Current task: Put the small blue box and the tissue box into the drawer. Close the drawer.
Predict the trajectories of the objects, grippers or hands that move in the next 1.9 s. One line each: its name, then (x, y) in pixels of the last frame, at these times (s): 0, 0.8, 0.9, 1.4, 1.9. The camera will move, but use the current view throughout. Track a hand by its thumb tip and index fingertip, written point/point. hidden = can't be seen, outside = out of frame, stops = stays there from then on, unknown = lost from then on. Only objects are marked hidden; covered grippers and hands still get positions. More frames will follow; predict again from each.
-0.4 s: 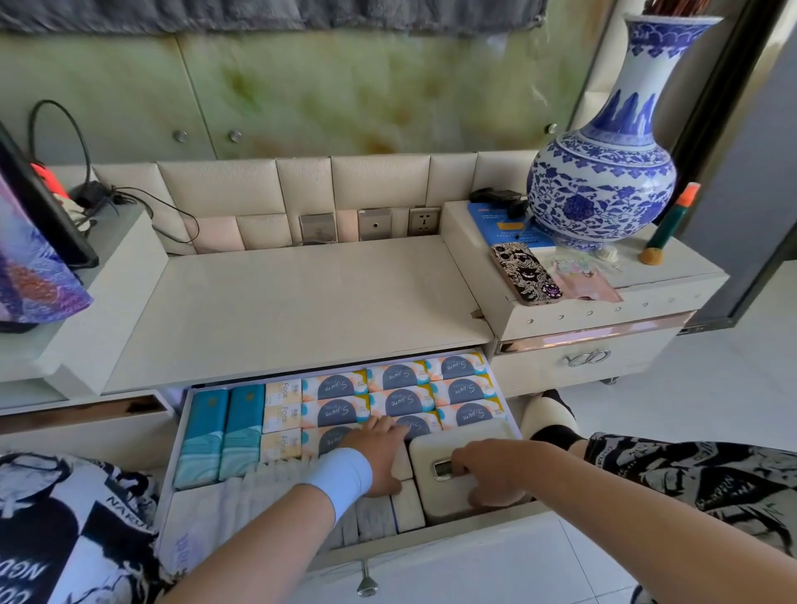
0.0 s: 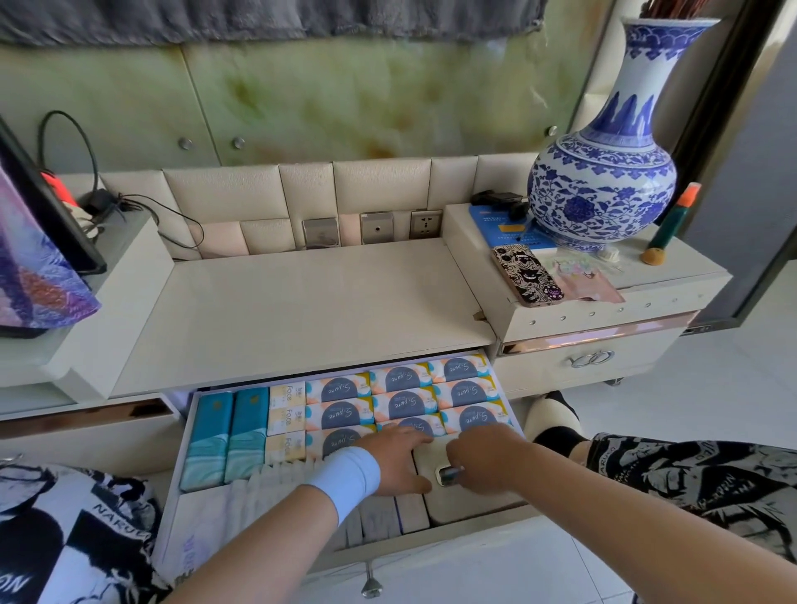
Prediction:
white drawer with crystal knob: (359, 501) (354, 469) (351, 457) (348, 431) (344, 391)
cream tissue box with metal slot: (466, 476) (407, 440) (407, 440) (407, 440) hidden
left hand: (431, 482)/(432, 432) (374, 506)/(370, 445) (364, 478)/(356, 435) (306, 448)/(297, 466) (299, 386)/(296, 389)
right hand: (454, 470)/(459, 459) (429, 492)/(402, 417) (422, 475)/(421, 413) (421, 441)/(425, 448) (403, 398)/(401, 385)

